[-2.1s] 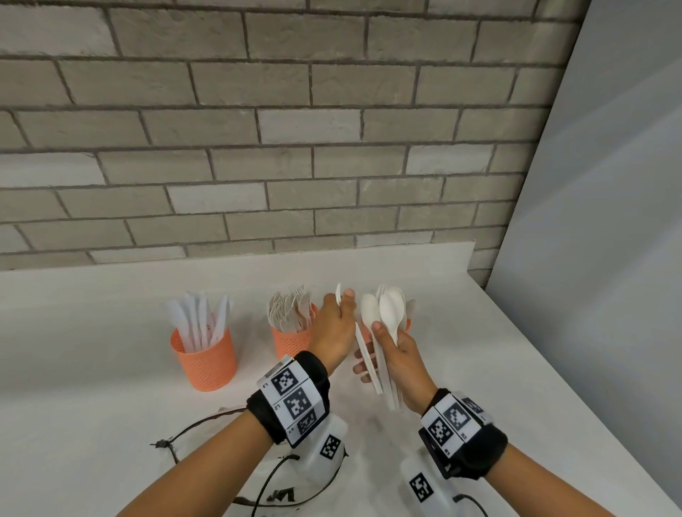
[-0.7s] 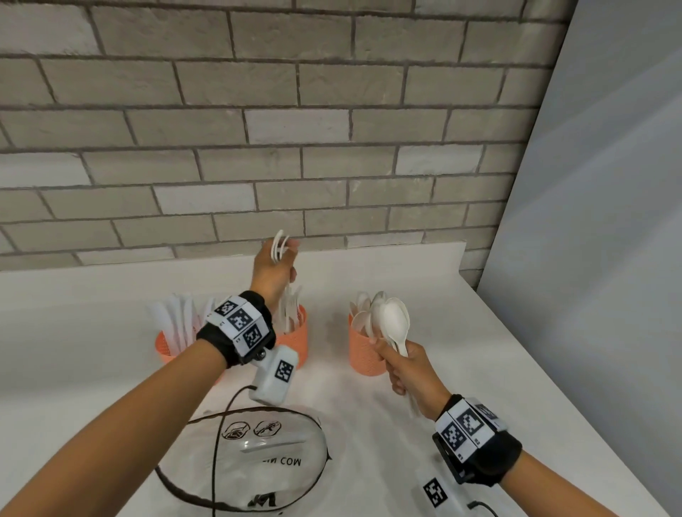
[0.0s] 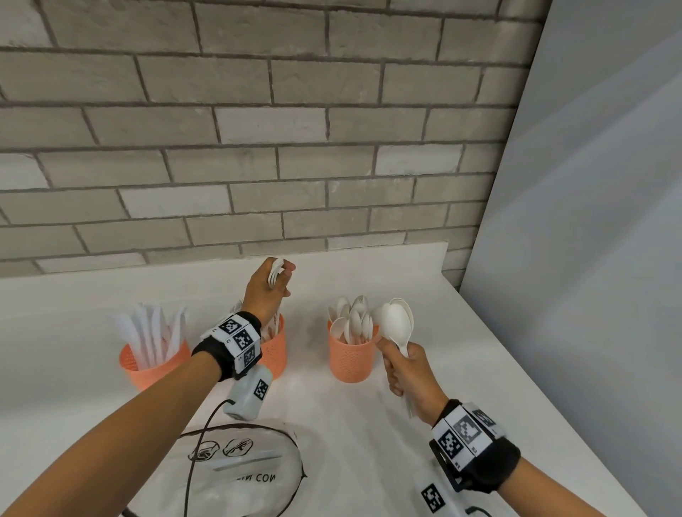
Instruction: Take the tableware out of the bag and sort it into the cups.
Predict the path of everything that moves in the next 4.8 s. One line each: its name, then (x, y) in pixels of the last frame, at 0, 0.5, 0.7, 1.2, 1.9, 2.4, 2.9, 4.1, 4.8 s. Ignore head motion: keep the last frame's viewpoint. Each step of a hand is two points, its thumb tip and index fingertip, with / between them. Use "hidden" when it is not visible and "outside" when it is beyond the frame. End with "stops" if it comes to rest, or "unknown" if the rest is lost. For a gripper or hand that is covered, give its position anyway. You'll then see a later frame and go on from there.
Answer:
bunch of white plastic spoons: (402, 341) (388, 333) (388, 327) (407, 303) (378, 315) (365, 321) hidden hidden hidden
left hand: (287, 267)/(292, 268) (271, 297)/(273, 277) (288, 306)/(270, 283) (287, 288)/(260, 267) unknown
right hand: (377, 337)/(389, 361) (362, 324)/(366, 347) (361, 319)/(372, 342) (383, 291)/(390, 310) unknown

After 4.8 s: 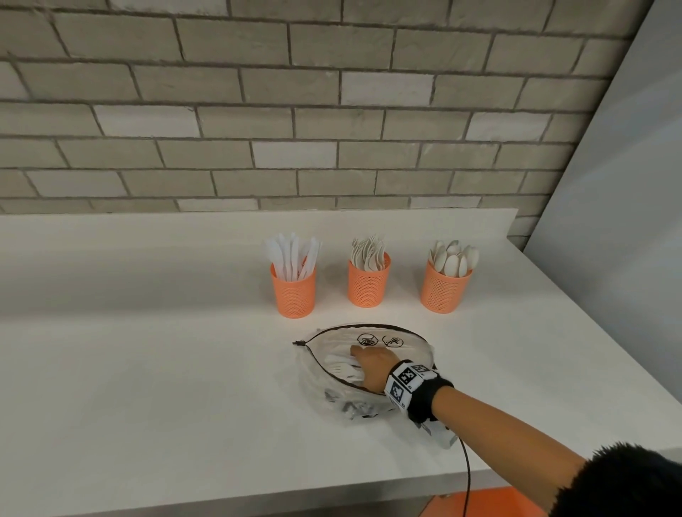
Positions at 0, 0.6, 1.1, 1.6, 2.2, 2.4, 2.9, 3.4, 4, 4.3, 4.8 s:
clear plastic bag with black zipper: (357, 373) (357, 373) (354, 353) (366, 348) (378, 360) stops
bunch of white plastic knives: hidden hidden hidden hidden (415, 262) (408, 249) (400, 261) (380, 281) (381, 291) (351, 275) (337, 263)
bunch of white plastic forks: hidden (349, 362) (343, 355) (383, 300) (424, 257) (420, 248) (409, 272) (399, 287) (402, 295) stops

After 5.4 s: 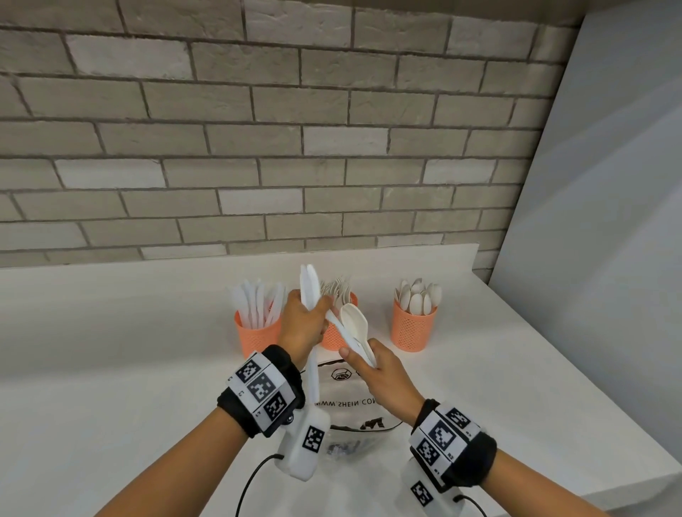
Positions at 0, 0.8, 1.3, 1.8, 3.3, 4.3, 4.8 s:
bunch of white plastic knives: (311, 325) (235, 259) (253, 282) hidden hidden hidden hidden
bunch of white plastic forks: (362, 346) (377, 335) (382, 327) (373, 325) (335, 345) (361, 356) (352, 311)
white plastic spoon: (360, 336) hidden hidden hidden (368, 330) (378, 339) (425, 305)
left hand: (326, 293)/(322, 294) (234, 215)/(240, 241) (265, 252)/(264, 269) (276, 286)/(270, 286) (362, 304)/(353, 316) (361, 319)/(372, 323) (353, 275)/(359, 269)
right hand: (341, 347)/(355, 359) (374, 318)/(359, 334) (381, 312)/(363, 327) (371, 309)/(352, 327) (365, 327)/(365, 333) (378, 332)/(369, 338) (422, 297)/(418, 295)

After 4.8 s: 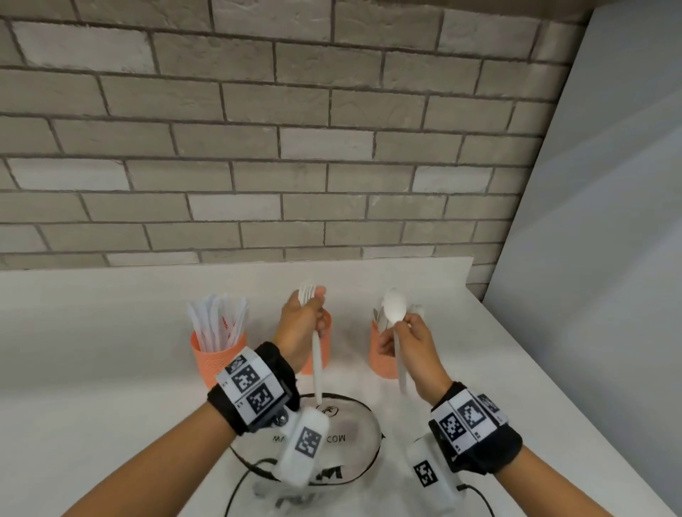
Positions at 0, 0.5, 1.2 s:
bunch of white plastic forks: (314, 339) (299, 260) (309, 270)
white plastic spoon: (397, 336) (433, 273) hidden
left hand: (318, 298)/(325, 291) (306, 221)/(319, 229) (301, 218)/(315, 244)
right hand: (396, 325)/(389, 324) (439, 268)/(435, 256) (404, 294)/(390, 285)

